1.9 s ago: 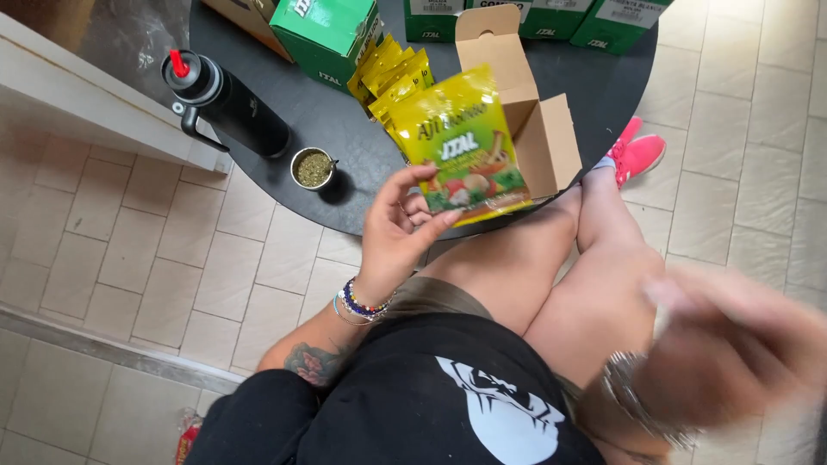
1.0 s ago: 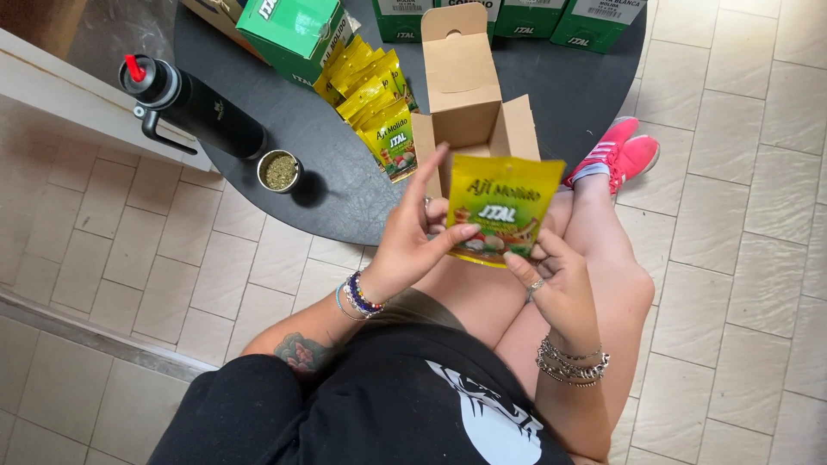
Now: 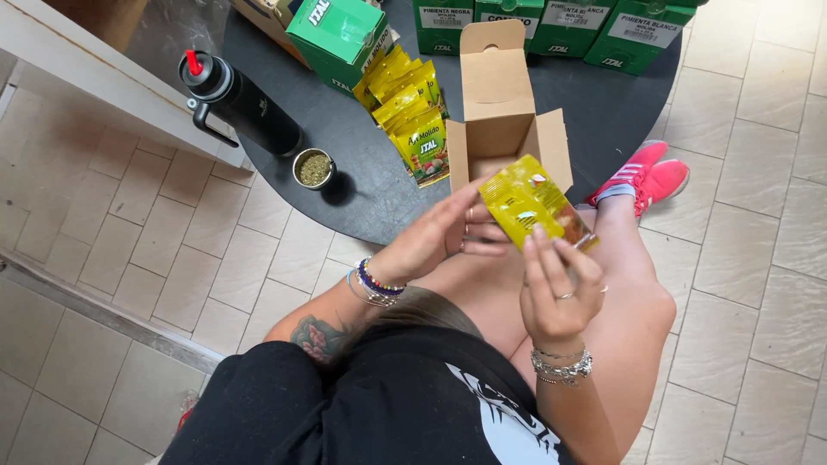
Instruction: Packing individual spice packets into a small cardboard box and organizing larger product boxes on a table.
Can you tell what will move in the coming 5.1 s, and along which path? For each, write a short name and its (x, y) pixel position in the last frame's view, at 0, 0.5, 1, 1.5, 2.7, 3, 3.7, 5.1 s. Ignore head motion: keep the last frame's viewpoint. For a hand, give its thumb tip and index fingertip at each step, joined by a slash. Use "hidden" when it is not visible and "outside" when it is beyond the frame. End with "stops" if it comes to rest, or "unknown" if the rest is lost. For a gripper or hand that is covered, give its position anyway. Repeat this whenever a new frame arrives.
yellow Ají Molido spice packet: (536, 211) (523, 208) (510, 202) (533, 154) (507, 155) (499, 150) stops
yellow Ají Molido spice packet: (425, 147) (425, 147) (425, 147) (425, 147) (425, 147) (425, 147) (427, 145) (534, 233)
left hand: (465, 193)/(492, 165) (467, 189)/(489, 159) (463, 200)/(473, 139) (512, 146)/(515, 142) (490, 131)/(493, 138) (466, 116)/(454, 116) (429, 175)/(416, 177) (502, 229)/(501, 215)
right hand: (534, 244)/(529, 234) (510, 275)/(503, 275) (512, 270)/(507, 276) (565, 227)/(572, 228) (558, 224)/(558, 228) (552, 226)/(552, 232) (528, 229)/(529, 232) (538, 258)/(533, 244)

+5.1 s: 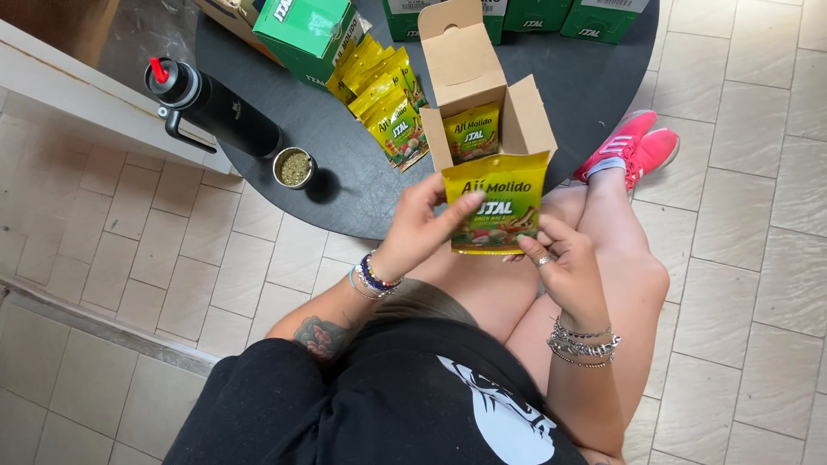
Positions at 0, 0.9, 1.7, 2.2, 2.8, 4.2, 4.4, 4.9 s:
yellow Ají Molido spice packet: (495, 205) (494, 243) (494, 214) (499, 164) (477, 135) stops
yellow Ají Molido spice packet: (399, 130) (399, 130) (399, 130) (399, 130) (399, 130) (411, 128) (387, 124) (407, 166)
left hand: (480, 208)/(479, 194) (481, 206)/(489, 203) (437, 180)/(462, 175) (476, 137)/(490, 144) (469, 130)/(463, 125) (409, 142)/(401, 148) (392, 131)/(389, 137) (442, 156)/(480, 148)
right hand: (521, 235)/(516, 221) (525, 237)/(536, 263) (503, 246)/(494, 245) (524, 209)/(527, 209) (554, 198)/(555, 195) (517, 207)/(514, 208) (521, 207)/(518, 208) (490, 225)/(489, 230)

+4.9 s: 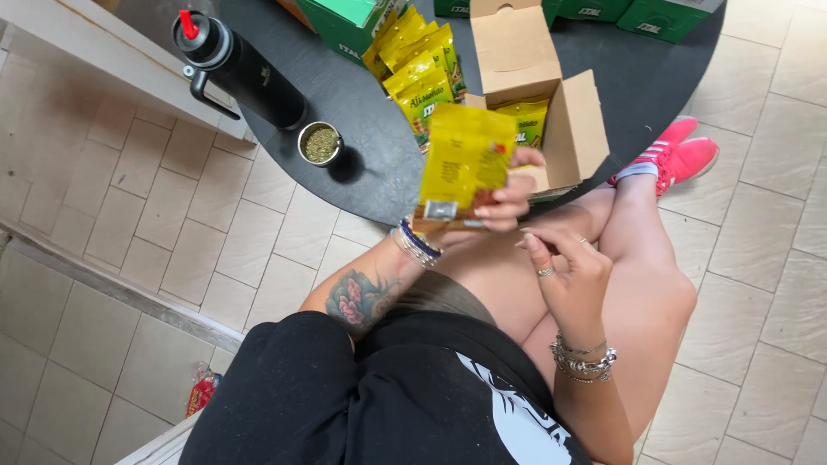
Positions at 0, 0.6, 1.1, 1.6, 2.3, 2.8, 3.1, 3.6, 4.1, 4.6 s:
yellow Ají Molido spice packet: (465, 168) (503, 212) (574, 206) (600, 209) (555, 224) (533, 133) (529, 141) (520, 147) stops
left hand: (487, 152)/(532, 149) (526, 195)/(563, 234) (554, 204)/(538, 180) (559, 249)/(548, 212) (565, 195)/(574, 174) (534, 108)/(523, 104) (518, 136)/(520, 132) (455, 104)/(452, 100) (439, 133)/(419, 135) (404, 119)/(394, 122)
right hand: (532, 233)/(529, 237) (528, 267)/(537, 280) (547, 241)/(570, 236) (568, 240)/(588, 222) (554, 245)/(557, 258) (582, 237)/(572, 231) (564, 245)/(556, 235) (541, 247)/(536, 239) (529, 247)/(524, 237) (537, 249)/(533, 236)

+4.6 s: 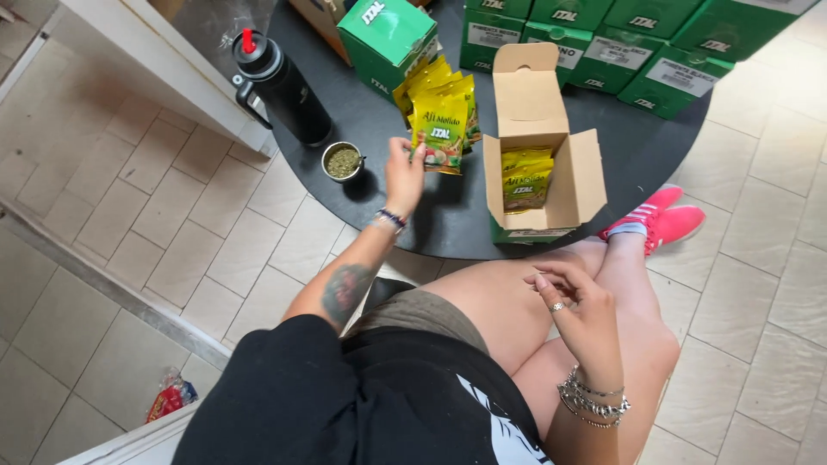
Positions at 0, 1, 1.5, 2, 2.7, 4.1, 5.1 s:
yellow Ají Molido spice packet: (439, 133) (552, 338) (522, 304) (526, 296) (560, 276) (570, 294) (586, 298)
left hand: (423, 151)/(413, 152) (534, 264)/(522, 296) (480, 209)/(497, 246) (485, 192)/(503, 219) (516, 225)/(575, 255) (524, 259)/(566, 271) (527, 279)/(576, 293)
right hand: (539, 278)/(535, 266) (607, 297)/(576, 312) (525, 319)/(526, 304) (521, 331)/(519, 341) (488, 304)/(498, 307) (543, 305)/(589, 333) (558, 310)/(590, 324)

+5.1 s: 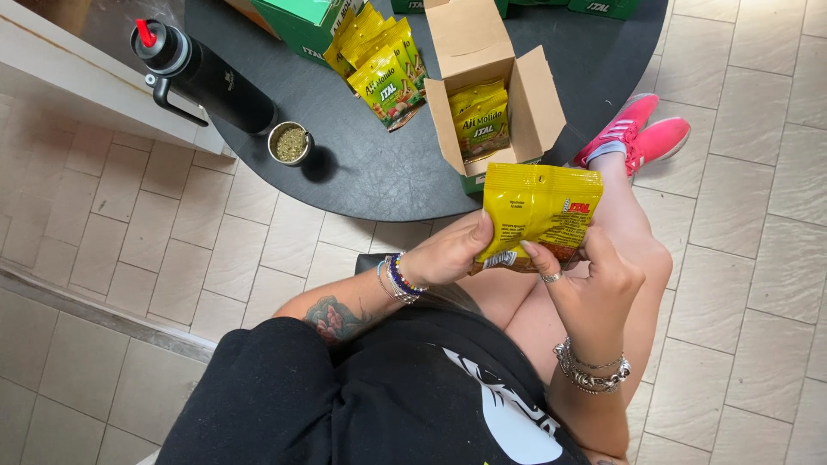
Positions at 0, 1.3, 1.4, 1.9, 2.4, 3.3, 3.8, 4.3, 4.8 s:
yellow Ají Molido spice packet: (536, 218) (543, 213) (547, 209) (547, 206) (546, 209) (537, 197) (538, 177) (500, 196) (493, 118)
left hand: (487, 215)/(544, 219) (501, 199)/(538, 242) (509, 208)/(533, 237) (528, 232)/(532, 215) (530, 244)/(532, 219) (519, 233)/(515, 216) (498, 198)/(497, 196) (486, 176)/(497, 158) (492, 93)/(495, 85)
right hand: (527, 240)/(563, 248) (542, 232)/(556, 233) (542, 229)/(557, 227) (552, 218)/(553, 217) (551, 217)/(552, 214) (525, 223)/(535, 214) (551, 202)/(544, 199) (520, 200)/(514, 197) (530, 195)/(527, 195)

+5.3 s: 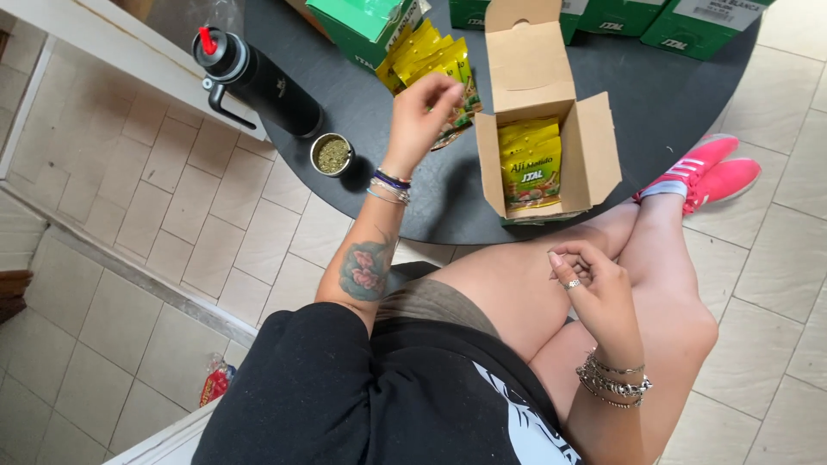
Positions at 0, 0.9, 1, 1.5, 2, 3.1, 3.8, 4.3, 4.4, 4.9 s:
yellow Ají Molido spice packet: (452, 121) (435, 109) (426, 106) (514, 132) (601, 234) (601, 266) (565, 300) (540, 284) (533, 266) (528, 263)
left hand: (466, 99)/(466, 102) (442, 137)/(428, 136) (431, 131)/(424, 133) (472, 157)/(473, 146) (552, 257)/(553, 236) (562, 295)/(562, 271) (562, 285)/(539, 294) (574, 264)/(587, 223) (546, 230)/(587, 236) (514, 203)/(610, 230)
right hand: (554, 259)/(551, 256) (526, 270)/(526, 262) (527, 273)/(527, 264) (570, 263)/(559, 252) (610, 267)/(613, 261) (597, 271)/(584, 282) (591, 285)/(568, 269) (573, 301)/(576, 267) (525, 305)/(552, 248) (493, 308)/(505, 278)

